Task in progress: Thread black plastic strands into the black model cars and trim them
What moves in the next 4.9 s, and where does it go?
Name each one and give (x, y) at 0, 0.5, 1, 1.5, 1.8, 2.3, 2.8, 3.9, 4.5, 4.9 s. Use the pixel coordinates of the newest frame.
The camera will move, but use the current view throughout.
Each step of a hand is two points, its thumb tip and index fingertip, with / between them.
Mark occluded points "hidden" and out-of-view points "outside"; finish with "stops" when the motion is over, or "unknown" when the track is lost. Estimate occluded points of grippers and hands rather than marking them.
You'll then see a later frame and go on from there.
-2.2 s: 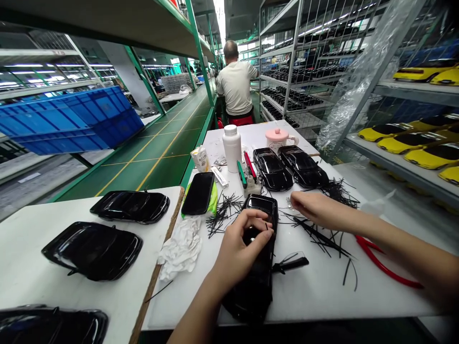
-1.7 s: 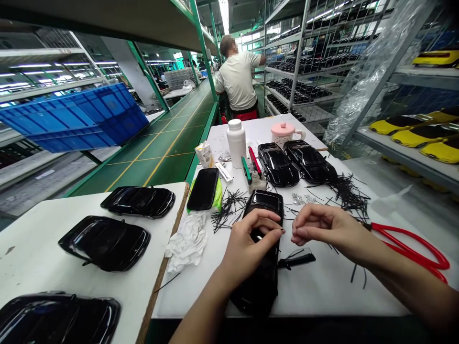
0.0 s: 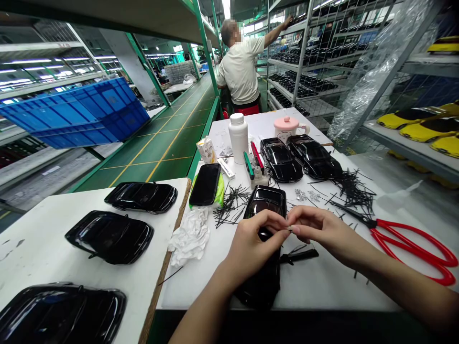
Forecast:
left hand: (290, 232)/(288, 231) (289, 233)/(286, 231) (288, 234)/(282, 234) (276, 231)/(281, 228) (267, 222)/(274, 221) (267, 222)/(274, 221) (281, 234)/(284, 227) (267, 221)/(273, 214) stops
right hand: (288, 227)/(290, 230) (292, 230)/(294, 238) (299, 232)/(302, 240) (298, 234)/(297, 240) (291, 240)/(279, 253) (284, 244)/(283, 249) (291, 230)/(293, 232) (292, 237)/(297, 242) (285, 244)/(278, 245) (287, 246)/(279, 248)

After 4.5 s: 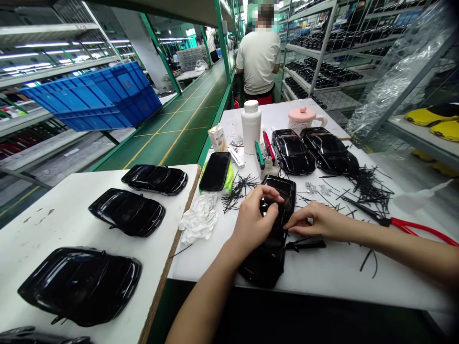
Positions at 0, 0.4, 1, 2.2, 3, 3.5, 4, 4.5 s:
red-handled scissors: (403, 226) (403, 226) (403, 226) (396, 230) (363, 234) (356, 232) stops
thin black plastic strand: hidden hidden (294, 222) (303, 210) (297, 206) stops
left hand: (273, 205)/(278, 200) (274, 205)/(279, 200) (290, 225)/(296, 223) (286, 216)/(276, 217) (285, 217)/(273, 216) stops
right hand: (290, 232)/(283, 233) (292, 234)/(283, 236) (298, 225)/(294, 231) (406, 236)/(396, 223) (361, 243)/(350, 221) (357, 243)/(342, 216) stops

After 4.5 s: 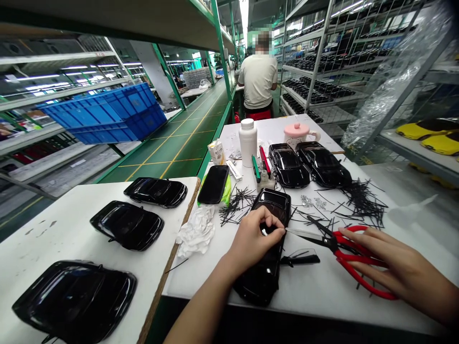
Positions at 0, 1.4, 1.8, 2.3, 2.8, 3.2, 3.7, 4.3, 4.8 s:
red-handled scissors: (348, 248) (344, 252) (344, 252) (344, 252) (394, 240) (396, 243) stops
small translucent glue bottle: (403, 214) (403, 214) (403, 214) (403, 214) (403, 214) (400, 212) (326, 225) (309, 226) (309, 224)
thin black plastic strand: (290, 224) (285, 229) (286, 229) (286, 230) hidden hidden hidden hidden (280, 219)
left hand: (282, 231)/(266, 229) (282, 231)/(265, 228) (283, 229)/(264, 227) (282, 231)/(265, 228) (279, 230)/(270, 227) (276, 215)/(263, 211) (278, 217)/(265, 216) stops
right hand: (354, 258)/(336, 234) (345, 261)/(330, 236) (343, 260)/(331, 234) (342, 259)/(328, 235) (398, 249)/(387, 233) (395, 204)/(398, 201) (305, 215)/(306, 227) (289, 221)/(294, 235) (287, 222)/(293, 233)

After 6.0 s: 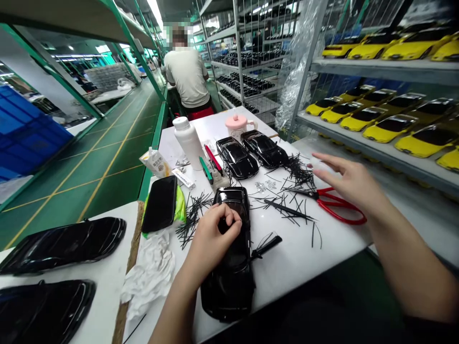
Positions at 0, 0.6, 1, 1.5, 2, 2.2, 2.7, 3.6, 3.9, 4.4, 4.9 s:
small translucent glue bottle: (304, 191) (326, 177) stops
black tweezers: (285, 209) (285, 209) (311, 185) (281, 200) (272, 214) (269, 215) (267, 214) (265, 212) (264, 213) (259, 213) (258, 222)
thin black plastic strand: hidden hidden hidden (250, 222) (252, 241) (251, 239) (251, 234) hidden hidden hidden hidden
left hand: (238, 222)/(226, 227) (243, 223)/(234, 232) (245, 225)/(234, 231) (246, 226)/(235, 232) (228, 225)/(226, 224) stops

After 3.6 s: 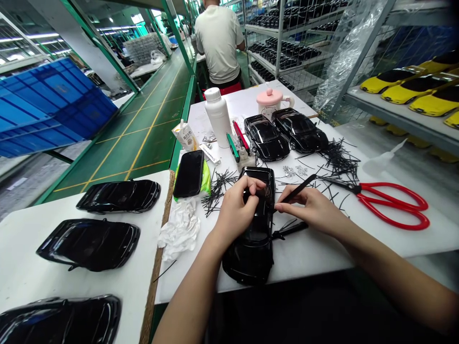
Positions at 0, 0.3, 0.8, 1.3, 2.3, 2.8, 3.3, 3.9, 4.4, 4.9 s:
black tweezers: (296, 192) (296, 193) (289, 193) (288, 201) (291, 193) (289, 193) (288, 197) (313, 182) (300, 197) (300, 197)
left hand: (252, 199)/(250, 197) (252, 199)/(250, 196) (253, 200)/(252, 197) (252, 200)/(252, 198) (253, 200)/(254, 198) (253, 199)/(254, 198) (253, 200)/(254, 198) (252, 202)/(254, 199) (258, 202)/(263, 194) (267, 211)/(265, 199)
right hand: (272, 205)/(279, 208) (271, 205)/(279, 209) (270, 207)/(276, 210) (271, 209)/(275, 214) (271, 208)/(278, 210) (270, 208)/(276, 210) (271, 207)/(275, 212) (302, 189)/(320, 193) (250, 153)/(253, 150) (251, 116)/(251, 118)

